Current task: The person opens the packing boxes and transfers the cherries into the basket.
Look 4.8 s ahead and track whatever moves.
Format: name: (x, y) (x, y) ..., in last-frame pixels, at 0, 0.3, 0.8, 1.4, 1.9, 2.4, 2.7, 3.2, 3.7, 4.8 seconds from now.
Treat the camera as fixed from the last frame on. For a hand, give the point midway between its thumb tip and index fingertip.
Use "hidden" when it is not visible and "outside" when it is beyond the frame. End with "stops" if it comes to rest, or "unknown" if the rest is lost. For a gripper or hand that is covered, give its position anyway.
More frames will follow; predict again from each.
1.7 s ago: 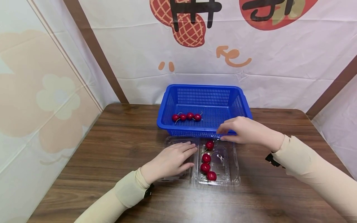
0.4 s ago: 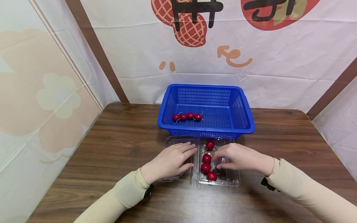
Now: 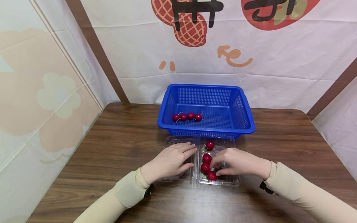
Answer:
red cherry: (211, 176) (211, 176) (212, 176) (213, 176) (212, 175) (212, 174) (213, 174) (212, 172) (214, 169) (215, 149)
right hand: (206, 172) (206, 175) (205, 177) (204, 177) (204, 176) (204, 175) (205, 175) (204, 173) (206, 169) (206, 150)

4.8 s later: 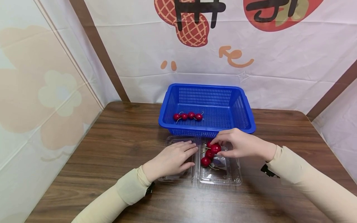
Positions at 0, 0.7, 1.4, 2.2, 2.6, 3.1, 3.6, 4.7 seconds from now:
red cherry: (216, 149) (215, 134) (212, 125) (210, 116) (209, 112) (206, 108) (205, 106) (206, 110)
right hand: (207, 149) (206, 135) (203, 127) (201, 117) (201, 113) (198, 110) (197, 108) (199, 111)

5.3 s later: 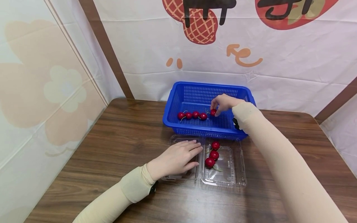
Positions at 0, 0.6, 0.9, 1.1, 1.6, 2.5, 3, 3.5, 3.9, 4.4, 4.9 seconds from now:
right hand: (206, 113) (206, 115) (206, 115) (206, 115) (205, 115) (205, 115) (204, 114) (204, 115) (205, 113) (203, 107) (202, 106)

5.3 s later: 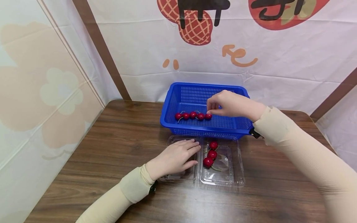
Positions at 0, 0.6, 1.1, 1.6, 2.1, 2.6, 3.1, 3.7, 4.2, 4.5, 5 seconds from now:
right hand: (201, 114) (206, 127) (207, 137) (206, 147) (205, 154) (204, 159) (201, 162) (202, 165) stops

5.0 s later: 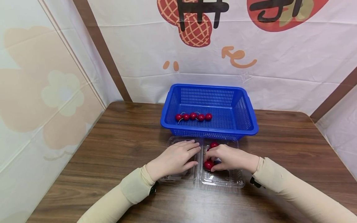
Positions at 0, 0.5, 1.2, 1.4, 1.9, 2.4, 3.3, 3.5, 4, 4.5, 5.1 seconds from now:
red cherry: (209, 165) (210, 163) (213, 158) (213, 156) (215, 152) (218, 144) (214, 128) (213, 124) (210, 114) (207, 109) (204, 107)
right hand: (201, 166) (201, 165) (204, 160) (205, 158) (206, 153) (208, 146) (205, 129) (204, 126) (201, 117) (199, 111) (196, 109)

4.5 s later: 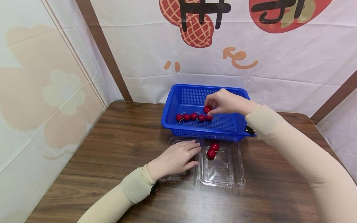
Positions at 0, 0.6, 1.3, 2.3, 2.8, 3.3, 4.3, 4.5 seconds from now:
red cherry: (208, 110) (205, 107) (211, 108) (216, 112) (217, 116) (218, 118) stops
right hand: (200, 112) (197, 109) (203, 109) (208, 114) (210, 117) stops

